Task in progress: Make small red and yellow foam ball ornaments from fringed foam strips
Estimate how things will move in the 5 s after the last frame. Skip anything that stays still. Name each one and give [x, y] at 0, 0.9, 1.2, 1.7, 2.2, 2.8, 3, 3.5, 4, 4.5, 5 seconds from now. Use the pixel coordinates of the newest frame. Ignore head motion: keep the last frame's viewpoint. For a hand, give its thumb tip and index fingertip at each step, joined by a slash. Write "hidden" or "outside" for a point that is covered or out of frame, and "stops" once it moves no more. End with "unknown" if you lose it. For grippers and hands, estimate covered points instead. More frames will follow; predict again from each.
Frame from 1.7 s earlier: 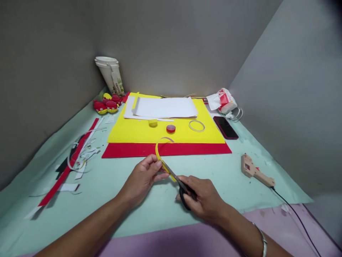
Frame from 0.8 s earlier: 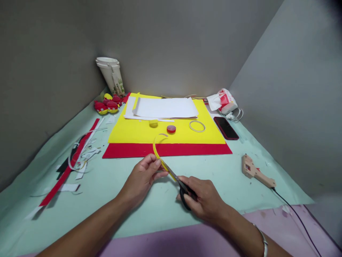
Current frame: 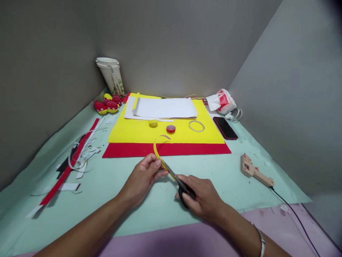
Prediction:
black-handled scissors: [178, 181] [178, 181] [178, 181] [178, 181] [179, 183] [184, 173] [179, 178] [179, 183] stops
right hand: [181, 194]/[175, 179] [182, 194]/[175, 178] [183, 192]/[176, 177] [181, 193]/[173, 178] [179, 198]/[173, 181] [182, 185]/[179, 173] [178, 194]/[175, 178] [177, 197]/[174, 182] stops

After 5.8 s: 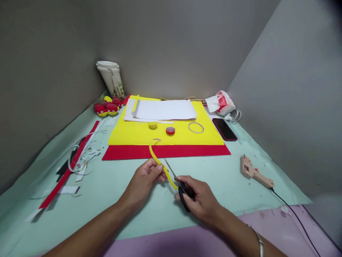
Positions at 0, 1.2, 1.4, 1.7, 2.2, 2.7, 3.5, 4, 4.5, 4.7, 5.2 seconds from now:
black-handled scissors: [178, 182] [185, 177] [185, 176] [186, 171] [188, 170] [183, 170] [176, 179] [188, 175] [190, 171] [192, 169] [196, 164]
fringed yellow foam strip: [159, 163] [159, 162] [160, 163] [161, 163] [160, 164] [165, 167] [165, 175] [163, 170] [163, 168] [163, 166] [164, 163]
left hand: [166, 165]/[166, 169] [165, 166]/[166, 170] [167, 169]/[167, 169] [168, 172]/[167, 167] [168, 172]/[169, 172] [174, 181]/[176, 180] [160, 161]/[161, 167] [144, 149]/[146, 152] [140, 148]/[142, 147] [137, 148]/[141, 147] [136, 149]/[138, 150]
right hand: [180, 197]/[173, 184] [182, 186]/[178, 176] [181, 184]/[179, 173] [182, 182]/[182, 166] [188, 182]/[185, 164] [175, 188]/[178, 163] [177, 196]/[172, 177] [187, 189]/[183, 174] [190, 185]/[187, 170] [191, 183]/[189, 168] [193, 176]/[192, 164]

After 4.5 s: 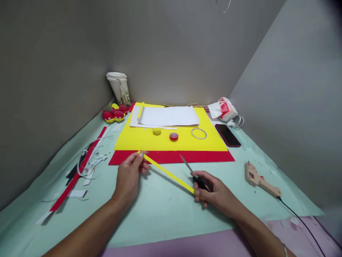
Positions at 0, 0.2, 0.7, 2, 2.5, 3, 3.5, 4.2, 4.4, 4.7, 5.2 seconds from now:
black-handled scissors: [194, 176] [196, 175] [200, 170] [200, 171] [198, 171] [200, 170] [196, 172] stops
fringed yellow foam strip: [167, 173] [167, 171] [168, 168] [169, 168] [167, 167] [169, 183] [172, 187] [166, 183] [171, 190] stops
left hand: [146, 153]/[148, 152] [143, 154]/[147, 153] [142, 154]/[143, 155] [142, 154]/[140, 155] [142, 153]/[140, 158] [147, 156]/[146, 156] [153, 160]/[153, 158] [154, 157]/[153, 156] [148, 154]/[148, 153] [150, 156]/[154, 151] [156, 156]/[155, 149]
right hand: [194, 191]/[191, 176] [195, 189]/[192, 174] [197, 181]/[196, 170] [200, 181]/[196, 168] [197, 180]/[196, 169] [200, 178]/[200, 164] [198, 179]/[195, 167] [162, 198]/[164, 205] [168, 192]/[164, 209] [172, 192]/[166, 208] [171, 192]/[167, 207]

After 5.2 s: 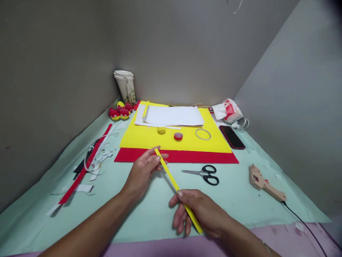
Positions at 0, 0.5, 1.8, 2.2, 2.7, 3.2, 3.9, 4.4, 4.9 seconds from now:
fringed yellow foam strip: [177, 188] [176, 188] [185, 157] [193, 186] [202, 171] [203, 167] [199, 153] [194, 153] [194, 153]
red foam half-ball: [178, 136] [178, 136] [178, 136] [178, 136] [178, 136] [178, 136] [178, 136] [177, 136] [170, 162]
left hand: [162, 154]/[161, 147] [161, 154]/[161, 147] [157, 157]/[156, 150] [184, 201]/[194, 202] [183, 187]/[183, 201] [181, 181]/[184, 179] [180, 180]/[178, 191] [178, 179]/[175, 190] [156, 159]/[155, 158]
right hand: [176, 190]/[171, 205] [177, 191]/[172, 209] [203, 170]/[203, 174] [203, 175]/[205, 178] [223, 149]/[221, 153] [227, 149]/[222, 150] [221, 131]/[220, 131] [175, 139]/[179, 127] [170, 168]/[171, 149]

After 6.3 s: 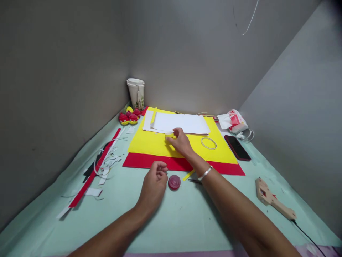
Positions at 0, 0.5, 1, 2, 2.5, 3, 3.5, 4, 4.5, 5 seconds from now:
yellow foam half-ball: [169, 138] [191, 172] [188, 177] [185, 177] [184, 176] [193, 168] [179, 178] [179, 179] [179, 178] [177, 176]
left hand: [166, 173]/[167, 168] [171, 176]/[171, 170] [181, 187]/[187, 180] [180, 176]/[182, 187] [180, 175]/[182, 186] [182, 187]/[176, 169] [178, 184]/[177, 169] [177, 186]/[178, 170] [176, 187]/[177, 171] [178, 184]/[175, 168]
right hand: [167, 138]/[173, 131] [189, 182]/[194, 166] [187, 189]/[188, 171] [183, 186]/[186, 171] [183, 186]/[186, 170] [193, 175]/[194, 162] [182, 186]/[178, 173] [180, 186]/[177, 174] [179, 189]/[178, 171] [183, 186]/[182, 172]

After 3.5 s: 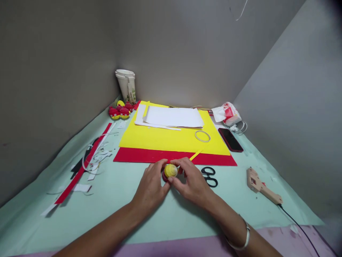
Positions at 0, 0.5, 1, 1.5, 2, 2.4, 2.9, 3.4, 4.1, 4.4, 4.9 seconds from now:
left hand: [170, 178]/[169, 163] [169, 179]/[170, 163] [168, 181]/[169, 164] [170, 177]/[167, 162] [169, 178]/[166, 161] [170, 178]/[166, 160] [169, 179]/[166, 160] [148, 169]/[149, 155] [154, 173]/[158, 161] [166, 177]/[164, 160] [168, 177]/[166, 159]
right hand: [173, 179]/[169, 166] [171, 179]/[168, 167] [171, 182]/[170, 165] [175, 179]/[174, 166] [178, 178]/[176, 166] [178, 177]/[177, 166] [180, 176]/[179, 166] [186, 174]/[184, 171] [172, 219]/[167, 220] stops

